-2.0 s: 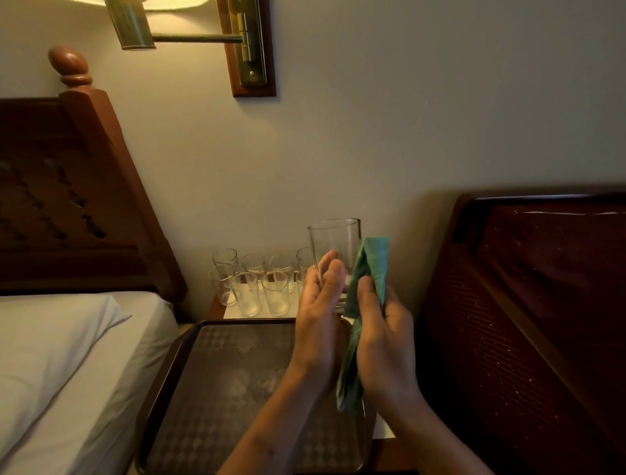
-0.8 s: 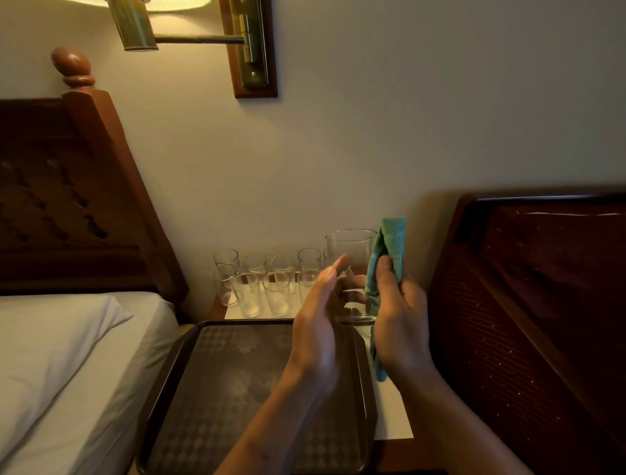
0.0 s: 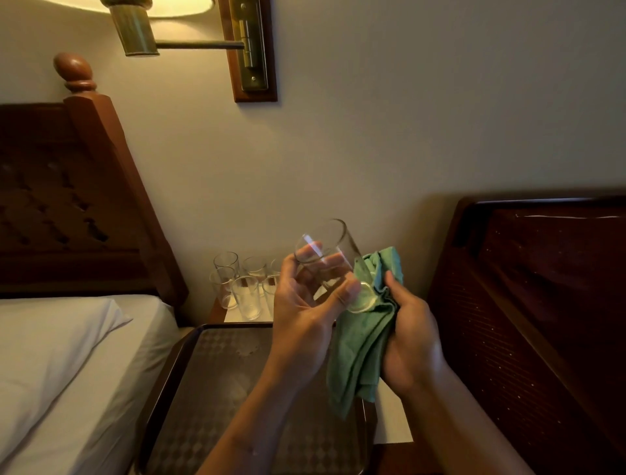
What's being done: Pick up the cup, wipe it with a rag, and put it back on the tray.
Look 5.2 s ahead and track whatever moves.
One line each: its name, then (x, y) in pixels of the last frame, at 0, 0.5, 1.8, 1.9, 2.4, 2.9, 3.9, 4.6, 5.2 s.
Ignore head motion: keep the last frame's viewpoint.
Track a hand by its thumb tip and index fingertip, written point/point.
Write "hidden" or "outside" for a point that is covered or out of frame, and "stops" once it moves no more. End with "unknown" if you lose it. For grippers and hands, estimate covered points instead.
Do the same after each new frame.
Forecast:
clear drinking glass: (337, 266) (339, 266) (345, 265) (352, 257) (371, 252) (370, 281) stops
clear drinking glass: hidden hidden hidden hidden hidden (336, 260) (337, 264) (341, 254) (347, 299)
green rag: (364, 328) (372, 319) (400, 352) (396, 358) (378, 362) (378, 365) (376, 363) (386, 363) (375, 323)
left hand: (355, 287)/(328, 255) (360, 283)/(327, 258) (362, 277)/(331, 238) (371, 269)/(340, 231) (380, 267)/(372, 234) (370, 300)/(370, 267) (346, 270)/(334, 249) (345, 250)/(311, 225) (349, 269)/(340, 269)
right hand: (388, 273)/(349, 273) (384, 277)/(358, 276) (407, 316)/(406, 310) (398, 330)/(412, 317) (371, 348)/(390, 327) (370, 346)/(387, 326) (371, 345)/(387, 324) (404, 342)/(410, 325) (387, 295)/(360, 293)

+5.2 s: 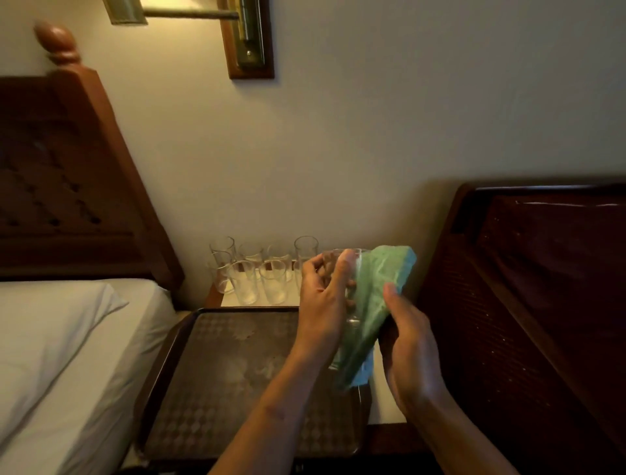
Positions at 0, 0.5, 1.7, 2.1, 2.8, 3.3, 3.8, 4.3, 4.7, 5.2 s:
clear drinking glass: (345, 284) (290, 306) (265, 351) (265, 351) (265, 351) (265, 351) (272, 349) (307, 302) (327, 283) (336, 280)
green rag: (373, 309) (357, 328) (351, 324) (363, 334) (339, 339) (347, 332) (335, 351) (333, 307) (340, 305) (350, 291)
left hand: (348, 254)/(338, 254) (290, 272)/(276, 262) (304, 331)/(342, 333) (328, 327)/(333, 321) (325, 319)/(333, 313) (312, 303)/(305, 294) (294, 353)/(259, 331) (316, 288)/(303, 277) (329, 266)/(331, 262) (322, 260)/(332, 259)
right hand: (386, 281)/(358, 278) (377, 287)/(368, 283) (380, 304)/(366, 301) (392, 317)/(386, 308) (349, 375)/(334, 316) (352, 317)/(350, 310) (338, 330)/(338, 327) (337, 302)/(338, 276) (347, 296)/(357, 263) (353, 288)/(369, 253)

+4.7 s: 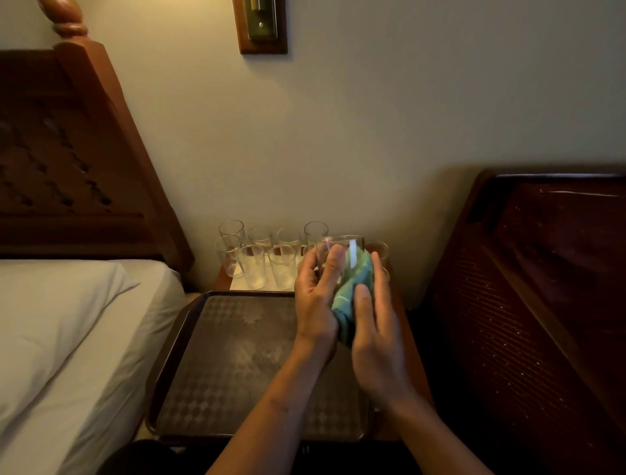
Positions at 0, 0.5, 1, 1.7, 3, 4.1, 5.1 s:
clear drinking glass: (341, 271) (351, 268) (343, 263) (357, 256) (345, 249) (351, 249) (363, 267)
green rag: (352, 294) (363, 280) (376, 275) (367, 273) (355, 267) (359, 281) (373, 271)
left hand: (342, 253)/(344, 249) (335, 246)/(345, 246) (330, 237)/(347, 236) (342, 238)/(340, 228) (345, 236)/(330, 222) (339, 238)/(343, 234) (332, 246)/(351, 233)
right hand: (360, 284)/(371, 250) (366, 276)/(384, 241) (388, 262)/(376, 244) (382, 262)/(365, 239) (368, 262)/(362, 229) (369, 276)/(359, 241) (395, 259)/(366, 245)

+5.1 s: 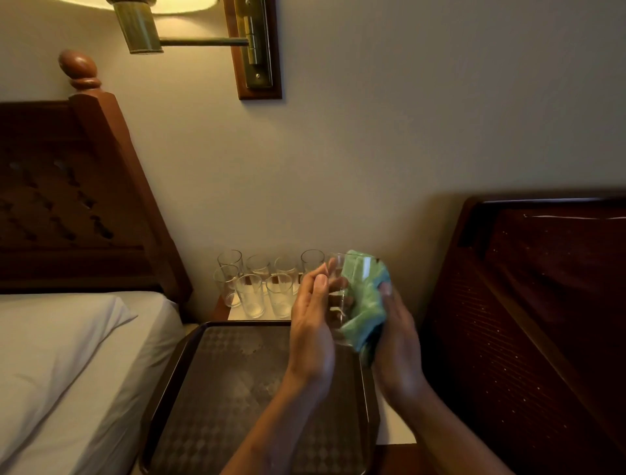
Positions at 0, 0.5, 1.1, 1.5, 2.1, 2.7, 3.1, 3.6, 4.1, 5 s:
clear drinking glass: (352, 297) (319, 288) (323, 294) (317, 296) (338, 303) (336, 306) (352, 310) (344, 301) (317, 282) (333, 284)
green rag: (365, 299) (373, 287) (365, 299) (349, 295) (343, 306) (340, 309) (361, 307) (346, 303) (367, 252) (373, 266)
left hand: (325, 276)/(343, 263) (337, 286)/(316, 261) (333, 309)/(327, 271) (328, 300)/(325, 271) (347, 285)/(352, 294) (342, 290)/(347, 287) (372, 336)/(354, 284) (348, 277)/(357, 296) (318, 270)/(307, 268) (339, 275)/(334, 272)
right hand: (384, 287)/(358, 274) (386, 271)/(376, 254) (361, 279)/(372, 266) (364, 303)/(352, 274) (360, 309)/(350, 288) (359, 302)/(347, 286) (371, 289)/(358, 289) (365, 296)/(359, 282) (383, 283)/(392, 265) (396, 245)/(375, 255)

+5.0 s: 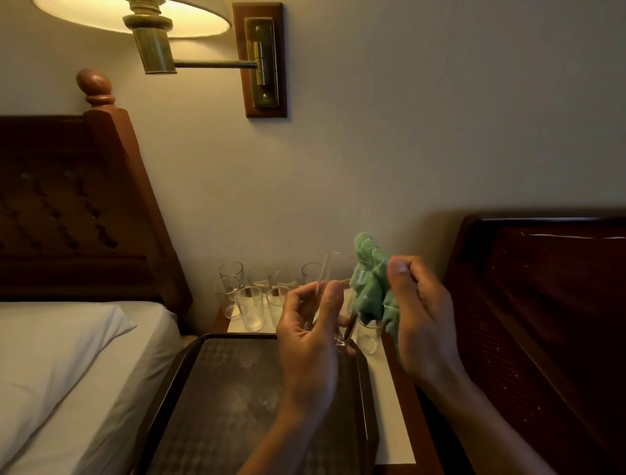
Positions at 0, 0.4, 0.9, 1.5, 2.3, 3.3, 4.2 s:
clear drinking glass: (335, 299) (364, 319) (368, 298) (362, 298) (371, 298) (361, 305) (355, 311)
green rag: (374, 282) (386, 303) (383, 280) (376, 280) (388, 278) (371, 286) (366, 321)
left hand: (341, 290)/(336, 287) (352, 294)/(390, 313) (334, 307)/(386, 322) (328, 312)/(381, 326) (341, 311)/(399, 332) (366, 321)/(370, 313) (342, 291)/(353, 283)
right hand: (396, 262)/(375, 271) (419, 246)/(388, 296) (405, 224)/(394, 276) (399, 223)/(389, 275) (407, 219)/(403, 275) (388, 223)/(383, 276) (380, 290)/(365, 266)

